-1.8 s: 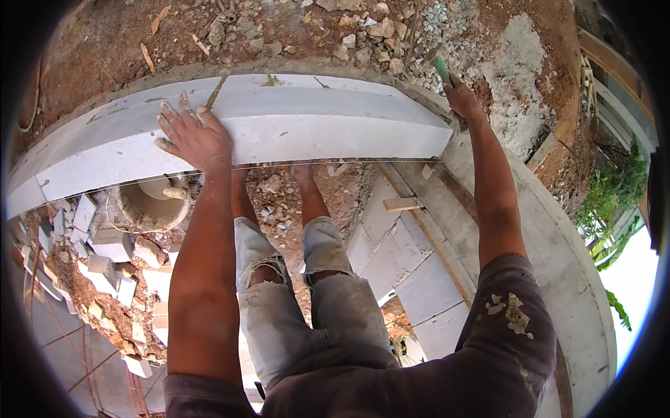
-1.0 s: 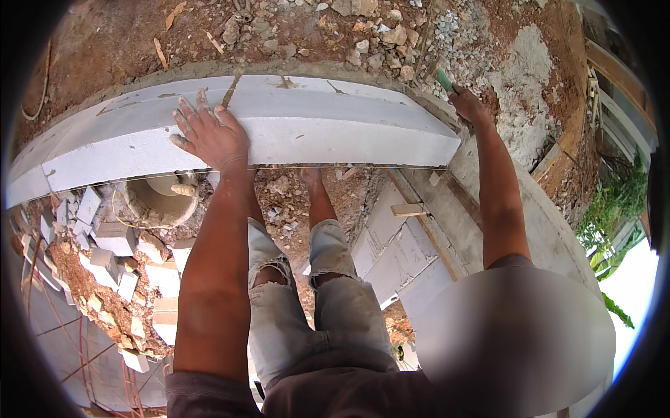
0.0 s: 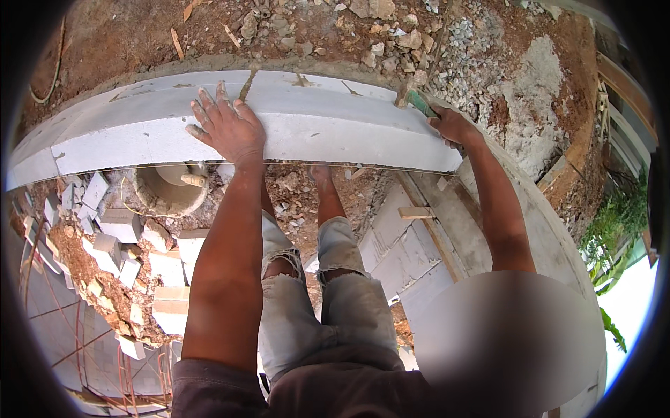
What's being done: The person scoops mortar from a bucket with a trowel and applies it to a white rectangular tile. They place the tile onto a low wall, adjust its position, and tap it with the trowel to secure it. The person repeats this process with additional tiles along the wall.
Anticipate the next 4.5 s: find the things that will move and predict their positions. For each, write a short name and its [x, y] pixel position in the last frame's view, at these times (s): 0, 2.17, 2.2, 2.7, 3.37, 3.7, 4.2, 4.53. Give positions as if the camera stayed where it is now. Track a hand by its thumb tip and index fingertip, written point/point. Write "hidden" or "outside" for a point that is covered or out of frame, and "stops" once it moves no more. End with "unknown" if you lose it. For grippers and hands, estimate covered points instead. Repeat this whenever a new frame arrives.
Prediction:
green-handled hammer: [423, 106] [460, 146] [457, 153] [393, 176] [350, 77] [351, 56] [344, 80] [304, 28]
left hand: [237, 102]/[219, 83] [234, 106]/[218, 85] [236, 105]/[219, 84] [228, 87]/[212, 70] [266, 99]/[254, 93] [269, 98]/[255, 94] [270, 98]/[257, 96] [272, 103]/[260, 104]
right hand: [434, 116]/[438, 108] [448, 169]/[452, 166] [441, 177]/[445, 173] [376, 201]/[381, 190] [347, 89]/[358, 67] [348, 74]/[362, 57] [347, 92]/[358, 73] [300, 45]/[315, 34]

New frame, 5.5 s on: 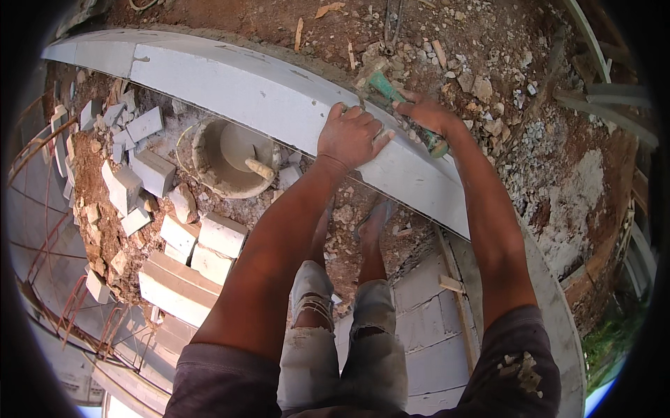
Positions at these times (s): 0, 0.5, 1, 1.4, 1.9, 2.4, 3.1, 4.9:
green-handled hammer: [396, 98] [443, 123] [506, 156] [488, 166] [489, 225] [453, 232] [389, 299] hidden
left hand: [389, 134]/[372, 132] [390, 131]/[374, 124] [445, 173]/[436, 154] [443, 171]/[432, 152] [439, 167]/[427, 150] [433, 164]/[420, 147] [337, 227]/[335, 194] [253, 361]/[228, 342]
right hand: [395, 108]/[404, 99] [446, 139]/[451, 124] [505, 175]/[507, 163] [491, 186]/[494, 167] [464, 246]/[479, 233] [432, 248]/[440, 244] [377, 303]/[383, 301] [451, 368]/[465, 350]

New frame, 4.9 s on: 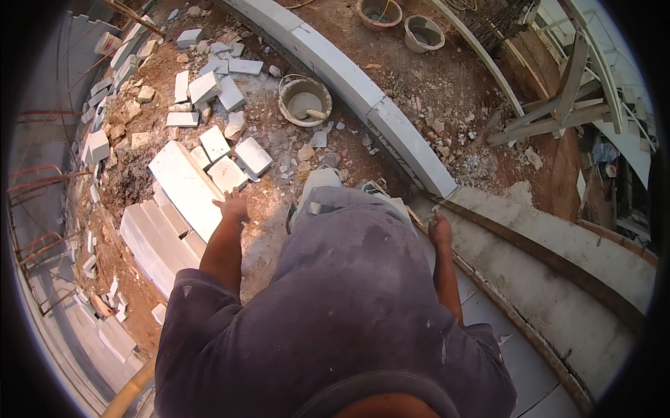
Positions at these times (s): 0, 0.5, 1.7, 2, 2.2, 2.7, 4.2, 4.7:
thin guide string: [398, 137] [398, 137] [398, 137] [398, 137] [398, 137] [398, 137] [443, 197] [444, 199]
left hand: [260, 207]/[246, 185] [284, 190]/[276, 192] [318, 148]/[329, 135] [357, 149]/[370, 142] [411, 167]/[421, 163] [457, 198]/[459, 195] [446, 191]/[450, 191] [450, 192]/[452, 192]
right hand: [426, 216]/[432, 208] [409, 262]/[406, 260] [370, 219]/[374, 220] [384, 211]/[382, 213] [402, 198]/[398, 198] [398, 181]/[403, 181] [442, 208]/[446, 207] [440, 207]/[445, 212]

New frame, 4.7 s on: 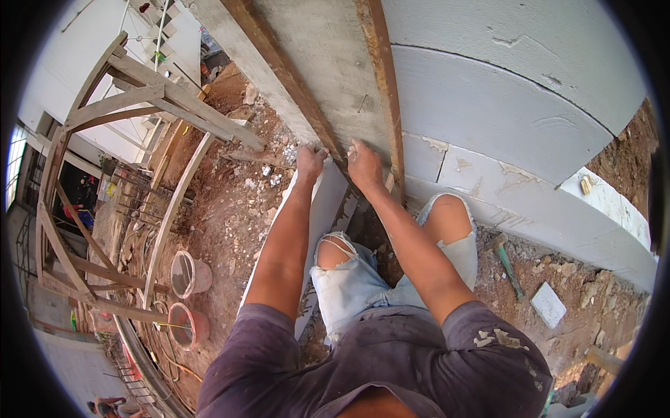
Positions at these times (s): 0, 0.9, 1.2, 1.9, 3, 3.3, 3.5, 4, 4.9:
small wooden stick: [351, 160] [351, 160] [351, 160] [343, 163] [327, 151] [327, 148] [325, 148] [333, 153] [347, 161]
thin guide string: [335, 155] [335, 185] [322, 191] [333, 166] [322, 145] [321, 136] [321, 134] [327, 145] [341, 179]
left hand: [326, 151]/[326, 149] [314, 148]/[321, 145] [295, 144]/[302, 142] [330, 177]/[319, 165] [311, 130]/[314, 137] [305, 117]/[308, 123] [304, 114]/[307, 118] [301, 126]/[305, 135] [308, 145]/[313, 141]
right hand: [352, 153]/[355, 141] [344, 218]/[344, 212] [340, 222]/[339, 217] [357, 154]/[350, 155] [356, 138]/[346, 136] [359, 128]/[349, 125] [359, 124]/[349, 120] [367, 130]/[357, 127] [368, 150]/[359, 148]

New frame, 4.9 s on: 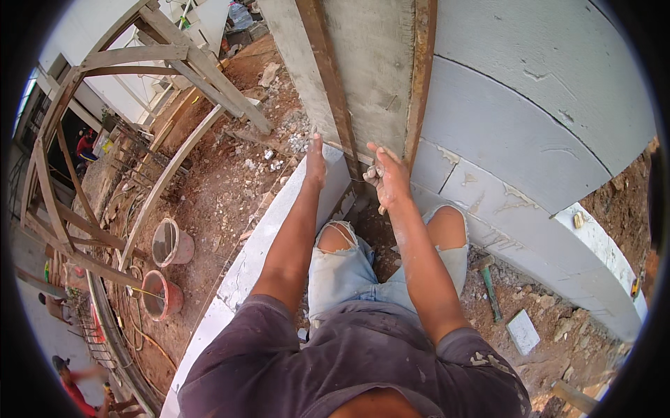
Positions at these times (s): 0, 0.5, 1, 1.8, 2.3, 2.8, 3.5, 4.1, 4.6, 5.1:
small wooden stick: [356, 156] [358, 157] [353, 156] [351, 158] [352, 157] [327, 144] [334, 146] stops
thin guide string: [345, 172] [353, 175] [345, 144] [345, 152] [353, 143] [335, 120] [313, 118] [313, 99] [317, 95] [326, 93]
left hand: [319, 134]/[322, 132] [331, 118]/[327, 117] [324, 104]/[329, 112] [323, 122]/[323, 125] [348, 125]/[358, 137] [327, 123]/[331, 133] [282, 115]/[306, 96] [296, 87]/[294, 95] [300, 72]/[302, 72] [314, 75]/[310, 73]
right hand: [379, 149]/[370, 145] [381, 150]/[372, 145] [387, 128]/[378, 120] [379, 139]/[369, 133] [364, 151]/[358, 146] [346, 117]/[355, 113] [335, 112]/[349, 123] stops

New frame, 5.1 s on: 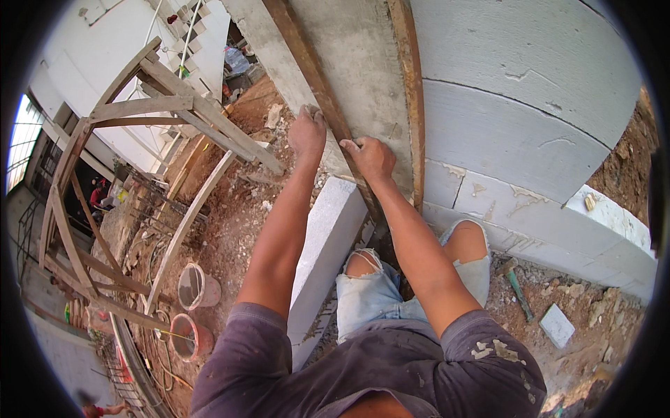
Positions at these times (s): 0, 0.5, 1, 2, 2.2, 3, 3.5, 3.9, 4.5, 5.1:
thin guide string: [332, 131] [342, 138] [352, 139] [327, 143] [323, 135] [326, 128] [333, 126] [332, 124] [335, 159] [309, 211]
left hand: [318, 114]/[314, 113] [339, 129]/[329, 131] [358, 135]/[340, 142] [315, 151]/[311, 158] [303, 127]/[299, 133] [322, 128]/[317, 121] [328, 121]/[327, 117] [323, 101]/[323, 108] [328, 176]/[326, 175] [333, 191]/[326, 192]
right hand: [343, 144]/[358, 151] [346, 144]/[359, 152] [353, 143]/[359, 149] [344, 145]/[359, 149] [344, 142]/[358, 144] [336, 129]/[350, 127] [339, 129]/[351, 126] [340, 129]/[353, 126] [378, 198]/[379, 196] [370, 202]/[369, 190]

